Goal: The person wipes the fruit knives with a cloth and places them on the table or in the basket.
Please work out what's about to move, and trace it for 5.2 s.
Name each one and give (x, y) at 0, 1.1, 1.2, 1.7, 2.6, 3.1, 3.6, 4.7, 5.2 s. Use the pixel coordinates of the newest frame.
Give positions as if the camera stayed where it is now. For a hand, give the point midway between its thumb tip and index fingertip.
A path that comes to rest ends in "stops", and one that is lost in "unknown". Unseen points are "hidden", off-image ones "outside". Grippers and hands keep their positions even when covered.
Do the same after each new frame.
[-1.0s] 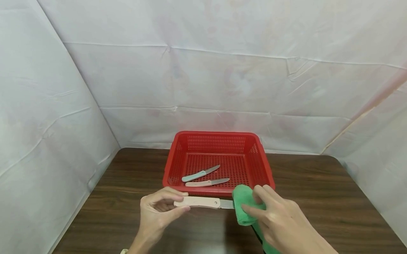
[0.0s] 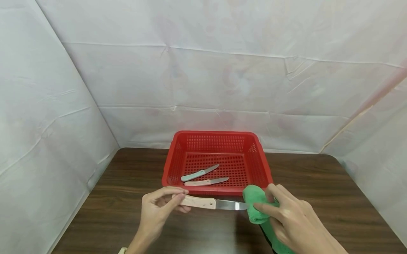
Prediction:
green cloth: (259, 210) (255, 201) (249, 203) (236, 207) (253, 211) (251, 206) (237, 206) (250, 207) (256, 199)
left hand: (181, 197) (188, 206) (189, 207) (189, 209) (184, 207) (187, 207) (189, 207) (179, 204) (180, 201)
right hand: (264, 211) (259, 199) (252, 201) (238, 217) (255, 214) (254, 207) (237, 211) (252, 213) (260, 201)

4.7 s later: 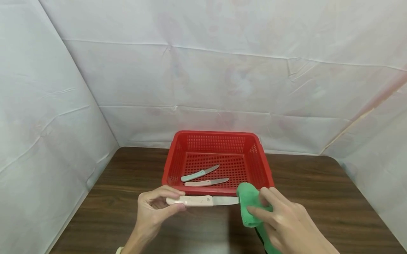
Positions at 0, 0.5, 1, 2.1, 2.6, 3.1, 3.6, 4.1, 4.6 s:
cream-handled fruit knife: (206, 201) (208, 199) (214, 200) (208, 202) (211, 203) (217, 205) (215, 204) (211, 203) (204, 198)
green cloth: (252, 209) (259, 201) (240, 205) (254, 208) (258, 202) (239, 206) (238, 206) (245, 208) (260, 210)
left hand: (180, 205) (182, 202) (187, 202) (181, 205) (184, 206) (189, 208) (188, 207) (184, 205) (176, 201)
right hand: (255, 214) (263, 203) (242, 206) (259, 213) (263, 206) (242, 214) (241, 218) (248, 219) (266, 217)

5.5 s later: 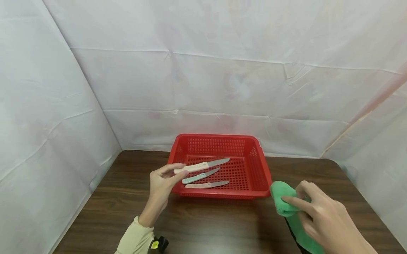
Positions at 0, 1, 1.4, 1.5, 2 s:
cream-handled fruit knife: (203, 166) (213, 167) (216, 170) (215, 171) hidden
green cloth: (291, 213) (306, 213) (303, 209) (300, 210) hidden
left hand: (183, 170) (204, 166) (209, 170) (208, 172) unknown
right hand: (295, 205) (307, 200) (302, 199) (296, 200) unknown

